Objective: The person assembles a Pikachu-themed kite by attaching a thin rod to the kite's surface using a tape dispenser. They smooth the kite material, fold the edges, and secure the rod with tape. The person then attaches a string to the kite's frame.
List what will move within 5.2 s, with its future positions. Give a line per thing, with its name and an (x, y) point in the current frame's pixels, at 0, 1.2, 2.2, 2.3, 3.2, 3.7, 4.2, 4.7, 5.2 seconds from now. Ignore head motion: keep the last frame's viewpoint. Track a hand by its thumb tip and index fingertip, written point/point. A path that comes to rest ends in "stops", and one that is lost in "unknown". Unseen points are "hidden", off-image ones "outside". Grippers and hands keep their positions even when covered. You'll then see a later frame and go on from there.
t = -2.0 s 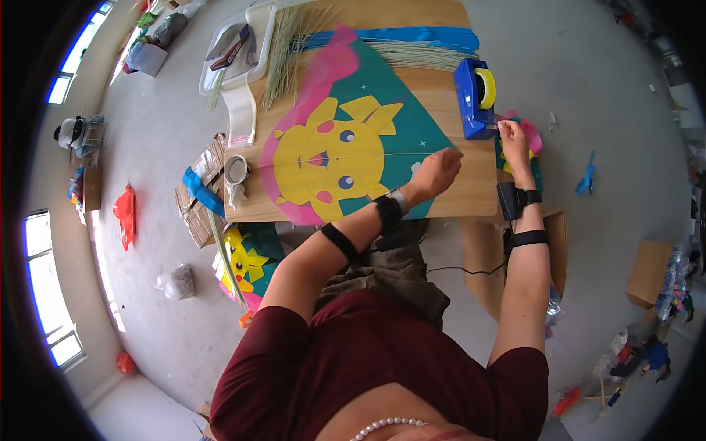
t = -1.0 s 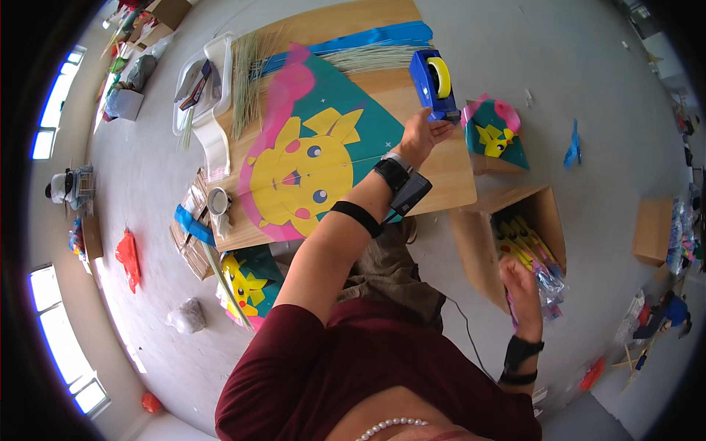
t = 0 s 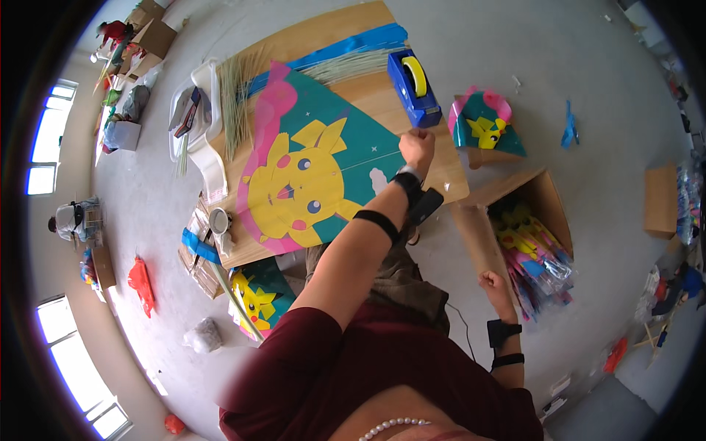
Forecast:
long strip of clear tape: (452, 203) (319, 186) (332, 176) (332, 177) (336, 177) stops
left hand: (428, 132)/(427, 133) (241, 206)/(241, 205) (259, 209)/(260, 207) (260, 210)/(260, 207) (268, 209)/(269, 209) stops
right hand: (478, 277)/(478, 279) (414, 172)/(415, 168) (425, 154)/(425, 154) (425, 153)/(426, 154) (428, 149)/(429, 151) (427, 151)/(428, 148) (427, 150)/(432, 145) stops

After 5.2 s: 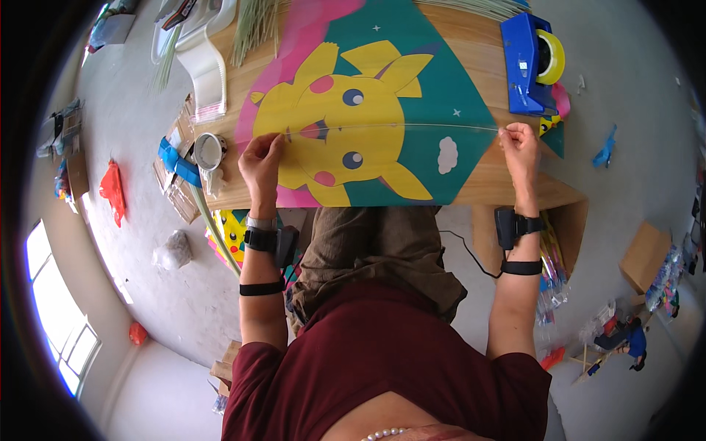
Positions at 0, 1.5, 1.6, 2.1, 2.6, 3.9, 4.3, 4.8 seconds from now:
left hand: (279, 137)/(279, 136) (285, 134)/(283, 135) (284, 134)/(282, 135) (286, 133)/(281, 133) (284, 133)/(279, 134) (284, 130)/(276, 129) (364, 163)/(360, 127) (362, 162)/(358, 126)
right hand: (500, 129)/(506, 128) (505, 128)/(510, 129) (504, 128)/(510, 128) (502, 128)/(509, 127) (499, 126)/(507, 126) (503, 125)/(507, 124) (377, 163)/(386, 123) (396, 158)/(419, 119)

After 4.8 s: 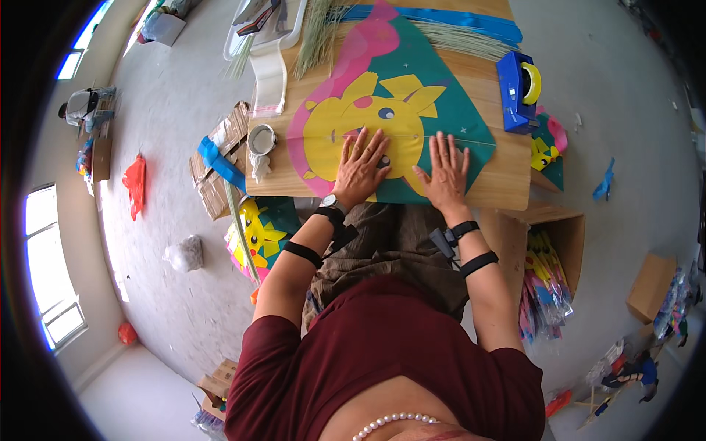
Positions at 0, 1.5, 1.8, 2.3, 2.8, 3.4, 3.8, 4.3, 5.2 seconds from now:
short strip of clear tape: hidden (530, 117) (527, 120) (530, 129) (522, 135) (463, 142) (378, 158) (335, 147) (325, 140)
left hand: (388, 168)/(387, 138) (511, 132)/(516, 137) (513, 121)/(522, 130) (511, 118)/(521, 130) (513, 120)/(519, 129) (453, 151)/(454, 131) (372, 169)/(372, 161) (315, 142)/(314, 147) (318, 139)/(318, 143)
right hand: (415, 167)/(435, 137) (536, 120)/(532, 120) (531, 117)/(529, 121) (536, 131)/(532, 135) (523, 135)/(519, 136) (469, 149)/(470, 144) (389, 156)/(387, 155) (358, 161)/(358, 153) (343, 161)/(335, 135)

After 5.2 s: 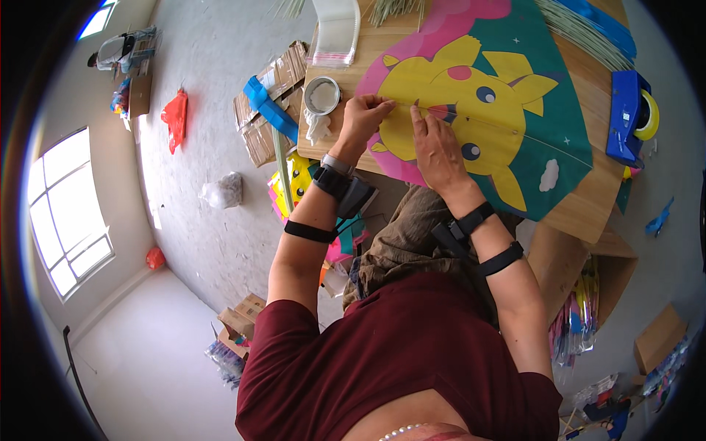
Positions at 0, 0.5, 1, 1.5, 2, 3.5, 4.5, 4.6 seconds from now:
Pikachu kite sheet: (481, 109) (481, 109) (481, 109) (481, 109) (481, 109) (481, 109) (501, 177) (496, 212)
left hand: (394, 102)/(392, 106) (392, 104)/(388, 106) (393, 103)/(388, 105) (392, 102)/(387, 103) (398, 137)/(411, 103) (396, 131)/(390, 99) (481, 219)/(492, 191) (514, 244)/(526, 212)
right hand: (421, 136)/(417, 104) (419, 135)/(412, 104) (418, 134)/(413, 105) (419, 133)/(414, 104) (418, 131)/(416, 108) (586, 158)/(595, 153) (594, 193)/(594, 172) (598, 211)/(593, 190)

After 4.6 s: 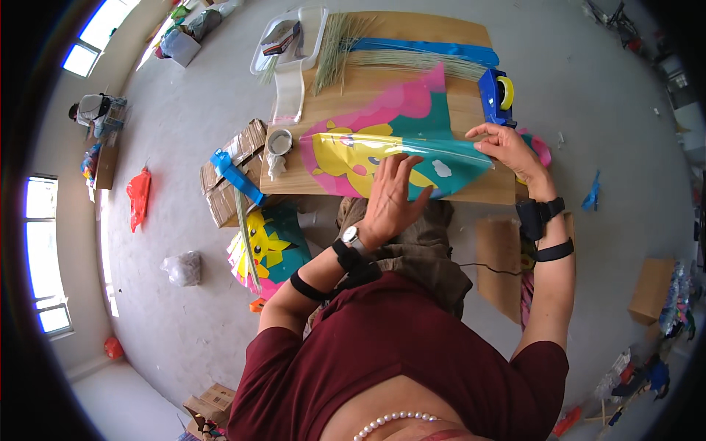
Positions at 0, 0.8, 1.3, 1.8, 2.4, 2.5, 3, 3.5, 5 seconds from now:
Pikachu kite sheet: (392, 143) (416, 223) (397, 206) (381, 161) (388, 154) (391, 152) (385, 152) (392, 149) (447, 124)
left hand: (427, 191)/(420, 157) (428, 136)/(403, 100) (374, 110)/(371, 88) (417, 57)/(405, 48) (433, 59)/(429, 45) (435, 59)/(433, 45) (441, 63)/(447, 53) (448, 68)/(453, 57) (452, 88)/(449, 77)
right hand: (476, 146)/(468, 139) (454, 154)/(433, 108) (431, 134)/(423, 94) (446, 55)/(454, 41) (453, 50)/(455, 34) (456, 45)/(456, 32) (466, 55)/(465, 42) (476, 77)/(463, 57) (512, 122)/(513, 124)

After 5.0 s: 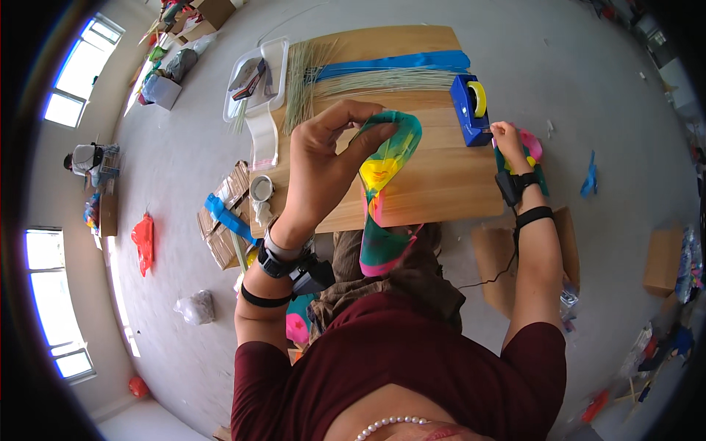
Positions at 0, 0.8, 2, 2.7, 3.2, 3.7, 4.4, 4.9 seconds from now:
Pikachu kite sheet: (379, 185) (390, 183) (372, 195) (362, 205) (362, 202) (362, 201) (368, 195) (362, 200)
small piece of clear tape: (488, 129) (483, 131) (447, 97) (400, 95) (400, 90) (397, 91) (403, 84) (393, 94)
left hand: (389, 133)/(385, 121) (395, 133)/(393, 118) (401, 108)/(400, 94) (394, 108)/(396, 93) (399, 107)/(395, 91) (399, 103)/(395, 94) stops
right hand: (490, 125)/(491, 126) (487, 130)/(485, 135) (486, 113)/(461, 103) (436, 97)/(409, 98) (429, 94)/(410, 88) (422, 98)/(408, 92) (406, 87)/(417, 69) (398, 96)/(406, 86)

